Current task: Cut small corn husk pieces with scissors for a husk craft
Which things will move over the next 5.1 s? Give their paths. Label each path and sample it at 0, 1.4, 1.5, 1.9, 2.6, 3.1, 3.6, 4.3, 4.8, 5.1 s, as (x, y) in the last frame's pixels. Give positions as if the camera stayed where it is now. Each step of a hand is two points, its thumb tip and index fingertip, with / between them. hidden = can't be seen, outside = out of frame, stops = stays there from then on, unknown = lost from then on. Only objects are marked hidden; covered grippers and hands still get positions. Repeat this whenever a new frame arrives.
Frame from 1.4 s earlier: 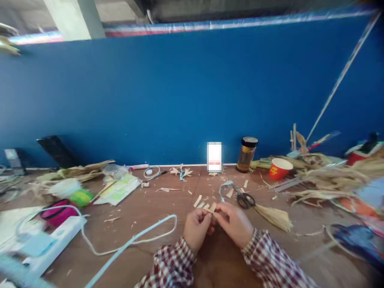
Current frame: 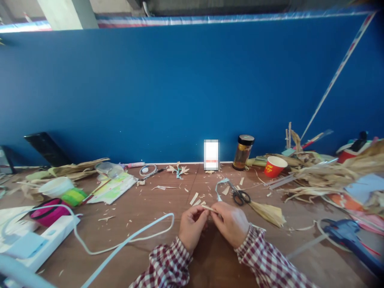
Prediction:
short flat corn husk piece: (205, 208) (204, 208) (204, 208) (205, 211) (202, 199) (208, 205) (209, 206) (207, 210) (215, 209) (207, 202)
thin corn husk strip: (208, 208) (203, 208) (204, 207) (204, 210) (210, 195) (205, 209) (206, 209) (205, 208) (207, 204) (208, 201)
left hand: (209, 210)/(210, 212) (212, 211)/(211, 215) (212, 211)/(212, 217) (212, 214)/(212, 224) (205, 205)/(207, 205) (210, 211)/(210, 217) (209, 212)/(210, 220) (210, 212)/(211, 220) (213, 214)/(216, 220) (207, 208)/(209, 212)
right hand: (213, 211)/(213, 217) (213, 210)/(206, 210) (212, 210)/(207, 212) (212, 212)/(207, 210) (220, 200)/(215, 198) (212, 211)/(210, 212) (213, 213)/(209, 210) (213, 211)/(205, 212) (230, 196)/(222, 193) (215, 205)/(211, 194)

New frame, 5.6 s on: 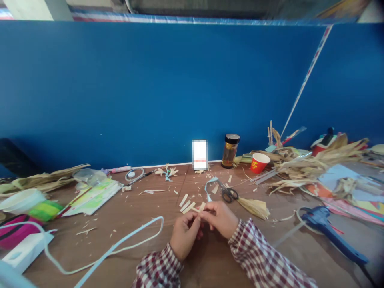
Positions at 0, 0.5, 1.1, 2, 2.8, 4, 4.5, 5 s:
short flat corn husk piece: (202, 207) (207, 215) (198, 214) (202, 208) (191, 207) (198, 207) (204, 211) (197, 209)
thin corn husk strip: (196, 210) (195, 211) (195, 211) (204, 193) (198, 207) (194, 211) (218, 193) (236, 179)
left hand: (204, 215)/(204, 224) (205, 218)/(208, 223) (202, 214)/(203, 225) (202, 216)/(206, 217) (196, 210)/(195, 212) (201, 214)/(199, 219) (199, 215)/(199, 220) (180, 204)/(183, 196)

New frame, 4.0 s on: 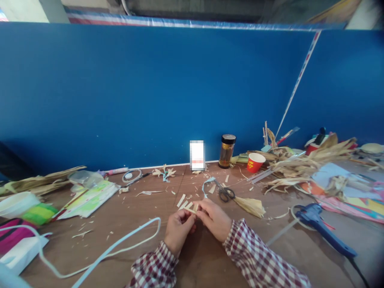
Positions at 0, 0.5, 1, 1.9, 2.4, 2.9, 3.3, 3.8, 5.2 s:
short flat corn husk piece: (195, 207) (201, 211) (194, 209) (184, 206) (186, 206) (187, 206) (187, 207) (203, 211) (199, 209)
thin corn husk strip: (191, 210) (215, 192) (232, 179) (246, 177) (225, 181) (231, 181) (227, 184) (208, 194) (217, 182)
black-handled scissors: (224, 193) (224, 193) (224, 193) (224, 193) (239, 184) (238, 185) stops
left hand: (198, 214)/(196, 219) (196, 214)/(196, 219) (177, 205)/(180, 196) (185, 208)/(186, 201) (186, 209)/(187, 202) (187, 209)/(188, 202) (190, 211)/(193, 203) (196, 213)/(198, 215) (195, 211)/(194, 212)
right hand: (198, 210)/(196, 214) (217, 192)/(213, 193) (234, 185)/(233, 182) (245, 181)/(244, 182) (230, 188)/(230, 190) (234, 185)/(233, 189) (229, 188)/(230, 194) (207, 200)/(206, 200) (226, 188)/(228, 190)

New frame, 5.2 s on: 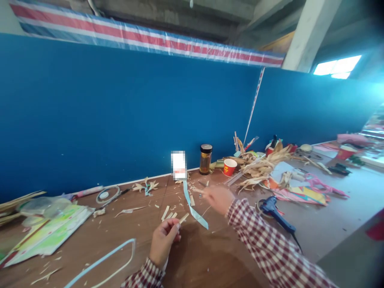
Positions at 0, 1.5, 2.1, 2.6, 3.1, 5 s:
short flat corn husk piece: (184, 218) (182, 216) (182, 216) (183, 217) (183, 216) (177, 213)
thin corn husk strip: (199, 190) (227, 170) (202, 188) (203, 183) (199, 189) (207, 176)
light blue ribbon: (191, 208) (216, 172) (214, 176) stops
right hand: (206, 195)/(208, 197) (228, 175)/(230, 175) (209, 192)/(208, 193) (207, 195)/(204, 193) (204, 192)/(204, 194) (209, 179)/(211, 178)

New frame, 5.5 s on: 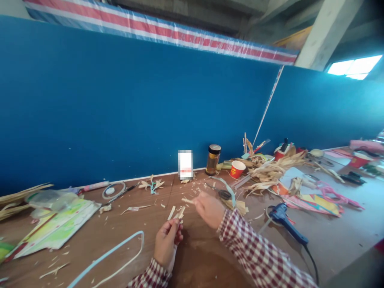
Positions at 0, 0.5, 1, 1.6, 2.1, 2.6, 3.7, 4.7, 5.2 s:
short flat corn husk piece: (181, 214) (181, 215) (180, 219) (178, 214) (181, 220) (183, 217) (181, 218) (188, 221) (181, 222)
thin corn husk strip: (188, 201) (175, 217) (174, 218) (179, 213) (178, 217) (185, 206) (178, 216) (192, 202) (176, 221)
left hand: (180, 219)/(180, 221) (182, 221)/(180, 224) (183, 222)/(182, 228) (179, 219)/(178, 221) (183, 221)/(183, 223) (184, 224)/(184, 229) (181, 222)/(180, 221) (185, 226)/(186, 232) (184, 223)/(184, 227)
right hand: (196, 199)/(194, 205) (182, 216)/(178, 218) (182, 218)/(179, 221) (186, 212)/(181, 207) (185, 217)/(179, 219) (193, 208)/(187, 207) (185, 218)/(183, 220) (198, 202)/(195, 207) (183, 221)/(181, 218)

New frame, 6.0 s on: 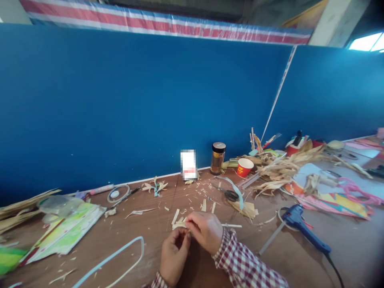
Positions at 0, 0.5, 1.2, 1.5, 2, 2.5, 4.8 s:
short flat corn husk piece: (187, 230) (180, 225) (184, 221) (183, 220) (184, 223) (182, 225) (185, 220)
thin corn husk strip: (179, 226) (182, 224) (184, 214) (179, 225) (178, 223) (177, 223) hidden
left hand: (192, 233)/(192, 236) (183, 227)/(184, 228) (184, 226)/(181, 223) (186, 229)/(186, 229) (187, 228)/(187, 229) (185, 227)/(186, 233) (186, 228)/(185, 233)
right hand: (188, 223)/(186, 225) (187, 227)/(184, 225) (193, 216)/(187, 210) (188, 226)/(185, 216) (188, 222)/(185, 224) (186, 226)/(180, 227) unknown

